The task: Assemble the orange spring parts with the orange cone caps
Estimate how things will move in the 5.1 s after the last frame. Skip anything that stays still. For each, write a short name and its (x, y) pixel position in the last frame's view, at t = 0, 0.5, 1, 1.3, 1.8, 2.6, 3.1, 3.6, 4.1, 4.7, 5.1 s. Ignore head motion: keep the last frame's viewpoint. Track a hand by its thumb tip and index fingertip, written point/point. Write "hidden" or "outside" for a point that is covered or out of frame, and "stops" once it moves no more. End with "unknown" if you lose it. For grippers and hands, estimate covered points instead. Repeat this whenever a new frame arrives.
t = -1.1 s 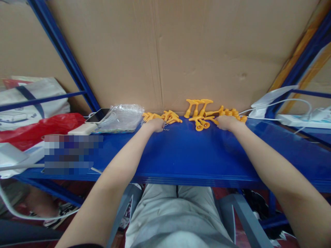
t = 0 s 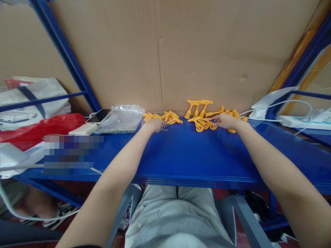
orange T-handle with metal spiral: hidden (155, 122) (158, 122) (168, 113) (179, 125) (176, 126) (178, 123) stops
orange cone cap: hidden hidden hidden (227, 118) (224, 116) (208, 115) (202, 119) (199, 117) (197, 120) stops
left hand: (157, 128)/(162, 129) (157, 128)/(163, 130) (159, 122)/(161, 123) (168, 115)/(170, 113) (179, 128)/(177, 129) (171, 127)/(176, 126) (175, 126)/(177, 125) stops
right hand: (213, 124)/(208, 120) (213, 124)/(211, 121) (225, 117)/(223, 116) (223, 121)/(222, 117) (221, 119)/(223, 115) (205, 117)/(205, 115) (196, 121)/(198, 115) (192, 119)/(199, 118) (190, 121)/(196, 120) (196, 123)/(193, 119) (195, 123)/(191, 119)

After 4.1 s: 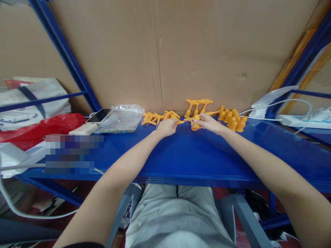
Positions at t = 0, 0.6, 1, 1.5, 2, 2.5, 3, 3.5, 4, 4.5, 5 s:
left hand: (174, 125)/(177, 124) (174, 124)/(178, 122) (174, 123)/(177, 122) (180, 123)/(180, 125) (180, 123)/(181, 124) (179, 122)/(180, 123) (181, 122)/(179, 123) stops
right hand: (190, 120)/(196, 120) (195, 122)/(192, 118) (195, 123)/(191, 118) (193, 123)/(186, 117) (193, 126)/(188, 118) (191, 116)/(195, 122) (192, 118)/(197, 121) (193, 121)/(195, 117) (191, 119)/(194, 120) (192, 117)/(195, 125) (194, 115)/(197, 125)

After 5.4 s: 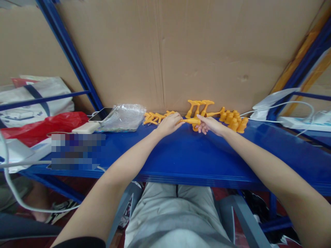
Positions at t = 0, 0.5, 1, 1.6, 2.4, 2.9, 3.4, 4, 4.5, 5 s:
orange T-handle with metal spiral: (182, 121) (200, 111) (205, 119) (205, 120) (204, 120) (204, 120) (204, 120) (204, 120) hidden hidden
orange cone cap: (193, 121) (212, 108) (211, 123) (211, 123) (209, 124) (209, 124) (209, 124) (209, 124) hidden hidden
orange T-handle with metal spiral: hidden hidden hidden hidden hidden (158, 118) (158, 120) (165, 120) (172, 125) (176, 125)
orange cone cap: hidden hidden hidden hidden hidden (231, 115) (233, 115) (219, 112) (203, 130) (201, 125)
left hand: (183, 122)/(181, 122) (180, 123)/(183, 120) (179, 124)/(180, 127) (179, 124)/(179, 128) (160, 129)/(164, 128) (162, 125)/(164, 127) (158, 123)/(160, 124) (168, 113)/(169, 114) (175, 125)/(176, 123) (174, 126)/(175, 128)
right hand: (193, 112)/(196, 127) (212, 104)/(215, 105) (207, 128)/(208, 125) (207, 125)/(208, 123) (214, 125)/(210, 119) (228, 116)/(226, 114) (229, 119)/(228, 120) (212, 113)/(213, 110) (200, 131)/(205, 131) (203, 129)/(200, 125)

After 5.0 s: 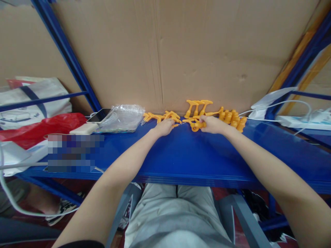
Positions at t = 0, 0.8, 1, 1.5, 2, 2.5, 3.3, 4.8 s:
orange T-handle with metal spiral: (175, 125) (182, 122) (182, 121) (179, 122) (180, 122) (178, 121) (180, 121) (185, 119)
orange cone cap: (200, 125) (196, 122) (195, 122) (195, 121) (194, 119) (194, 119) (194, 120) (190, 125)
left hand: (173, 126)/(174, 128) (178, 123)/(181, 121) (180, 122)/(182, 123) (180, 123)/(181, 124) (181, 122)/(181, 123) (181, 121)/(181, 122) (181, 122)/(181, 122) (166, 123)/(173, 121)
right hand: (202, 128)/(199, 124) (196, 125)/(192, 121) (196, 125)/(191, 121) (195, 125)/(191, 122) (197, 119)/(194, 120) (194, 117)/(196, 121) (192, 113)/(197, 125) (187, 127)/(186, 122)

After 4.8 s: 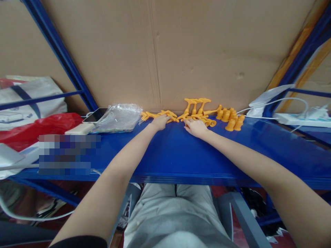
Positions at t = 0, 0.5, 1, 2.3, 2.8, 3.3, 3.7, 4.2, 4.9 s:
orange T-handle with metal spiral: hidden (169, 120) (169, 120) (168, 127) (170, 128) (170, 129) (170, 128) (169, 126) (169, 122)
orange cone cap: hidden hidden hidden (226, 112) (226, 112) (225, 113) (223, 114) (211, 108) (190, 118)
left hand: (164, 122)/(172, 119) (160, 122)/(166, 117) (166, 121)/(169, 112) (164, 128)/(172, 127) (166, 128)/(170, 128) (166, 131)/(168, 129) (165, 131)/(167, 130) (165, 129)/(168, 124) (166, 126)/(169, 121)

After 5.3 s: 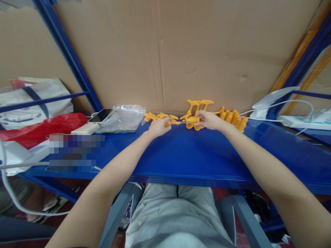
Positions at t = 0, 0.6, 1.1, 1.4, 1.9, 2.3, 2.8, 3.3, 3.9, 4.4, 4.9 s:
orange cone cap: (194, 119) (195, 120) (189, 120) stops
left hand: (169, 126)/(171, 121) (168, 125)/(170, 120) (171, 123)/(173, 119) (172, 123)/(174, 120) (175, 124)/(174, 120) stops
right hand: (196, 124)/(194, 118) (196, 124)/(194, 119) (188, 124)/(185, 120) (189, 121)/(187, 119) (189, 117)/(190, 122) (189, 118)/(191, 122) (187, 118)/(190, 120) (188, 119)/(189, 118) (187, 120)/(189, 119) (187, 120)/(189, 117) (187, 118)/(187, 123)

